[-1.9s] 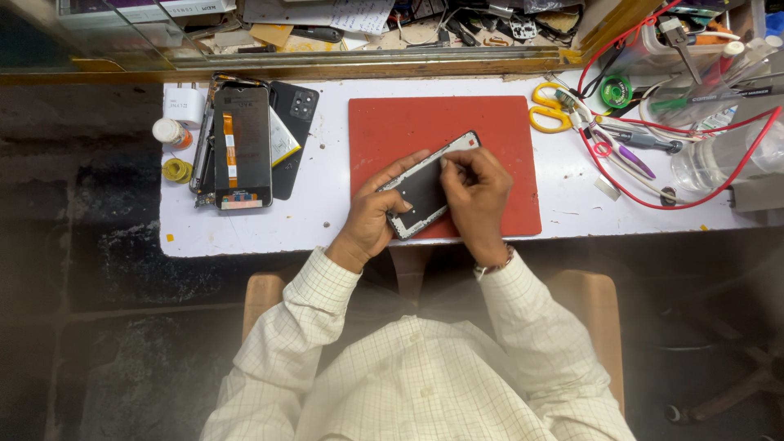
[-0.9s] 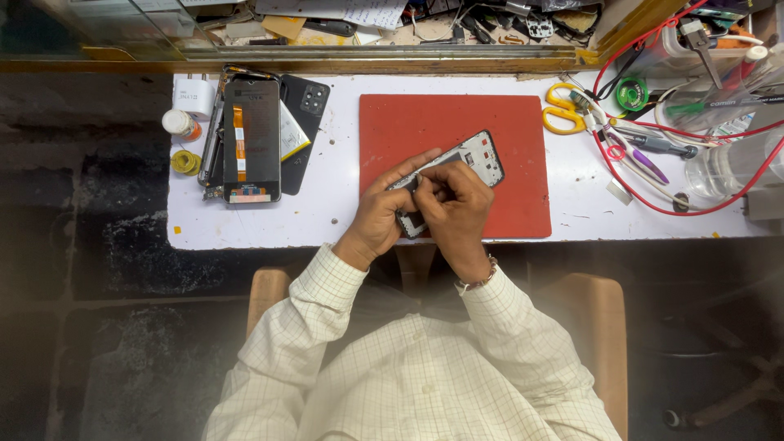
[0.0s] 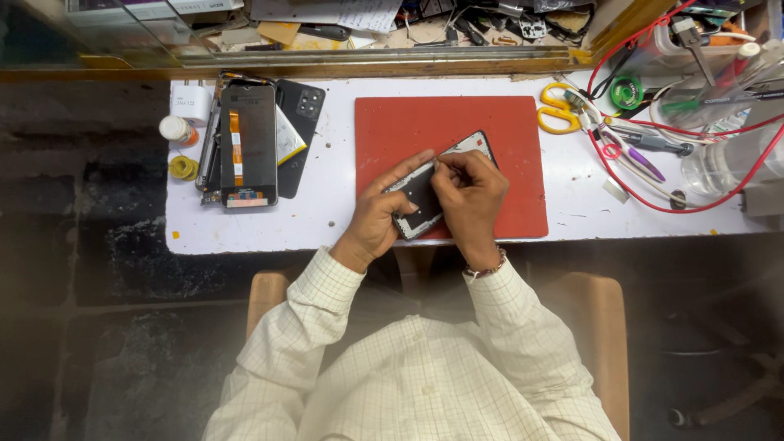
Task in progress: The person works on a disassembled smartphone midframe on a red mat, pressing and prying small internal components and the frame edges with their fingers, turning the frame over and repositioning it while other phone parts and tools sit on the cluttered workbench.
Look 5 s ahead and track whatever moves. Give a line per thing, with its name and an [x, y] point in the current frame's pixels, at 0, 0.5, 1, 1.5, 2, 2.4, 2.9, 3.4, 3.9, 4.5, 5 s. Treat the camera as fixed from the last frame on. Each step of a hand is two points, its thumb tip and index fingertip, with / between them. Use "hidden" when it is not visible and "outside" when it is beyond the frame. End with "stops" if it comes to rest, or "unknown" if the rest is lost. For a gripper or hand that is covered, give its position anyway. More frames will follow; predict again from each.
left hand: [407, 210]/[430, 155] [407, 208]/[430, 156] [405, 208]/[428, 156] [407, 208]/[433, 154] [406, 209]/[432, 156] [421, 192]/[434, 161] [426, 167]/[421, 140] [428, 163]/[423, 146] [420, 163]/[424, 149] [420, 163]/[420, 153] [427, 225]/[399, 168]
right hand: [440, 163]/[441, 159] [473, 143]/[475, 139] [461, 160]/[451, 148] [488, 151]/[481, 132] [515, 126]/[518, 132] [606, 187]/[608, 180] [507, 183]/[507, 177] [467, 176]/[466, 167] [426, 159]/[426, 151] stops

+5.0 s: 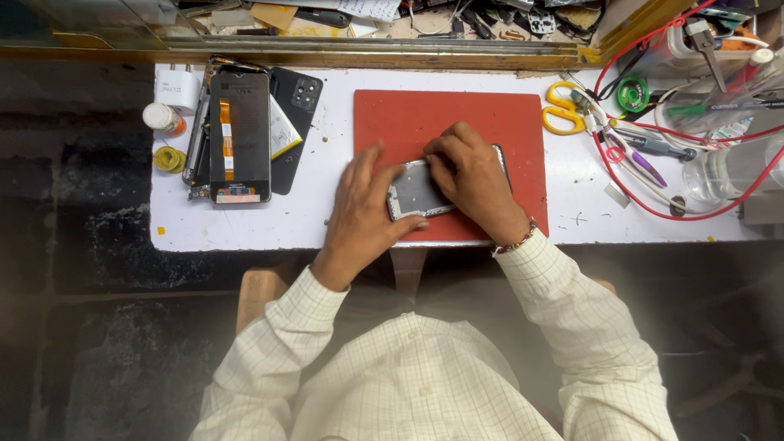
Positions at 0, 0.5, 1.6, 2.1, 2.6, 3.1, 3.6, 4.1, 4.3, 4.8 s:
right hand: [432, 159]/[431, 152] [417, 169]/[416, 159] [444, 172]/[441, 157] [477, 168]/[478, 154] [497, 162]/[497, 150] [444, 166]/[443, 154] [495, 159]/[495, 150] [412, 170]/[410, 158] [416, 172]/[412, 159] [468, 161]/[467, 152]

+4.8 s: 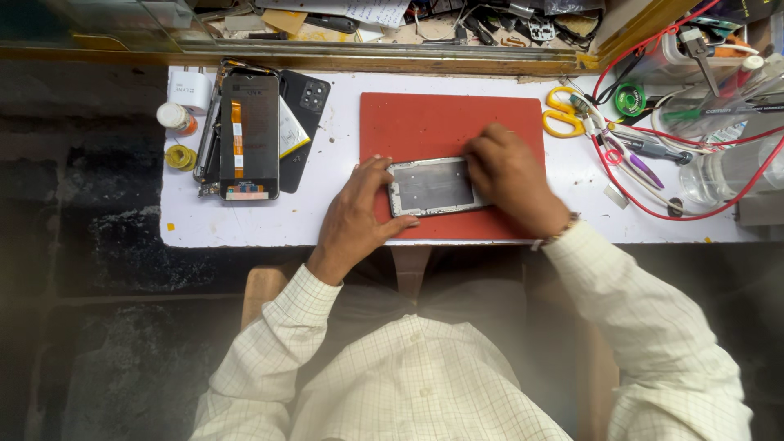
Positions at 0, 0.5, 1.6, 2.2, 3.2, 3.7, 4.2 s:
left hand: [415, 223]/[394, 173] [415, 222]/[384, 161] [416, 222]/[382, 161] [416, 223]/[382, 162] [415, 221]/[381, 161] [419, 231]/[388, 169] [432, 223]/[403, 145]
right hand: [471, 162]/[469, 153] [473, 163]/[474, 152] [401, 170]/[398, 160] [409, 170]/[405, 159] [512, 157]/[512, 148] [551, 163]/[550, 158] [528, 168]/[527, 158]

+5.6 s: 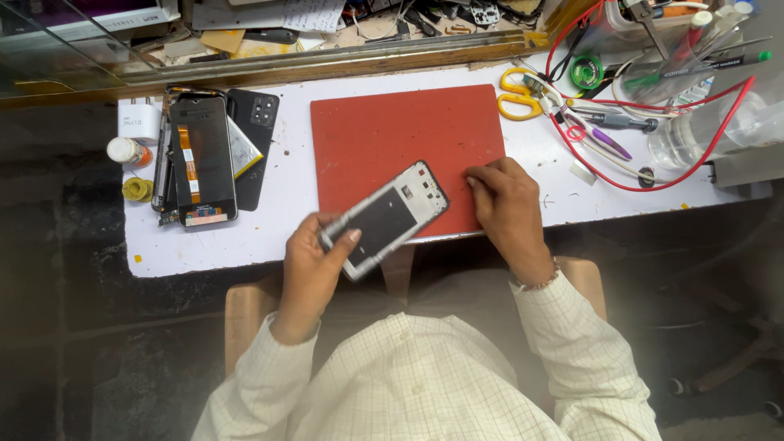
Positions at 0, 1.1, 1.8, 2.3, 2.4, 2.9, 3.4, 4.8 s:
smartphone midframe: [385, 219] [434, 256] [433, 254] [437, 252] [437, 250] [435, 240] [434, 238] [428, 166]
left hand: [357, 233]/[349, 221] [423, 276]/[420, 285] [424, 277]/[427, 274] [429, 276]/[428, 276] [431, 273]/[430, 276] [393, 316]/[370, 310] [429, 196]/[391, 151] [370, 88]/[434, 85]
right hand: [474, 178]/[472, 170] [474, 199]/[475, 194] [460, 194]/[460, 189] [428, 189]/[427, 185] [436, 186]/[436, 181] [450, 189]/[449, 183] [452, 186]/[452, 182] [428, 123]/[428, 110]

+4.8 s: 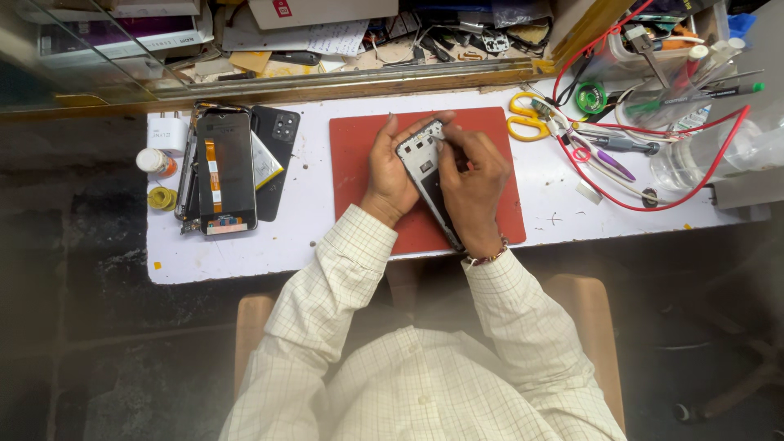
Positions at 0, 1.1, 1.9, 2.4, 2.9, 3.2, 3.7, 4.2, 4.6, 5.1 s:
left hand: [391, 108]/[451, 107] [392, 114]/[447, 115] [378, 117]/[447, 123] [377, 117]/[448, 125] [380, 114]/[446, 117] [378, 113]/[445, 118] [377, 118]/[444, 126] [375, 119]/[443, 125] [373, 116]/[442, 117] [374, 112]/[443, 116]
right hand: [446, 142]/[446, 130] [436, 139]/[437, 134] [414, 158]/[415, 152] [412, 157]/[415, 153] [423, 149]/[427, 145] [418, 151]/[421, 149] [406, 160]/[410, 156] [401, 159]/[402, 155] [423, 145]/[424, 141] [422, 147]/[423, 142]

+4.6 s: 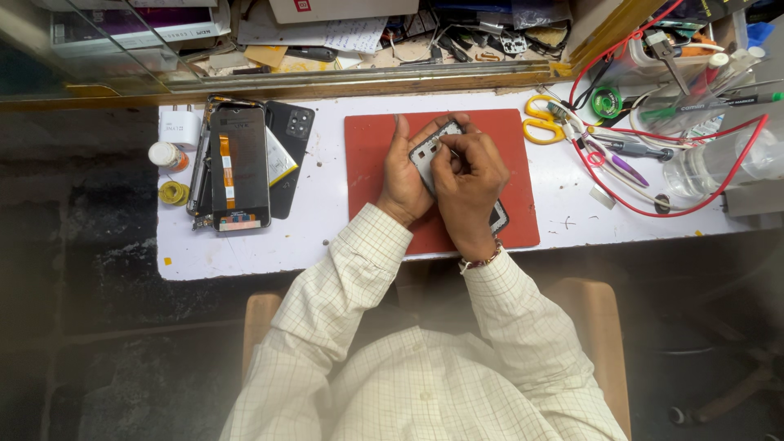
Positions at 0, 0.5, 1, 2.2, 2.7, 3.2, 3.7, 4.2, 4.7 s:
right hand: [443, 145]/[444, 141] [442, 147]/[444, 142] [442, 141]/[445, 138] [424, 160]/[425, 157] [423, 161]/[424, 157] [425, 159]/[426, 154] [437, 147]/[438, 143] [444, 142]/[447, 137] [448, 139]/[450, 134]

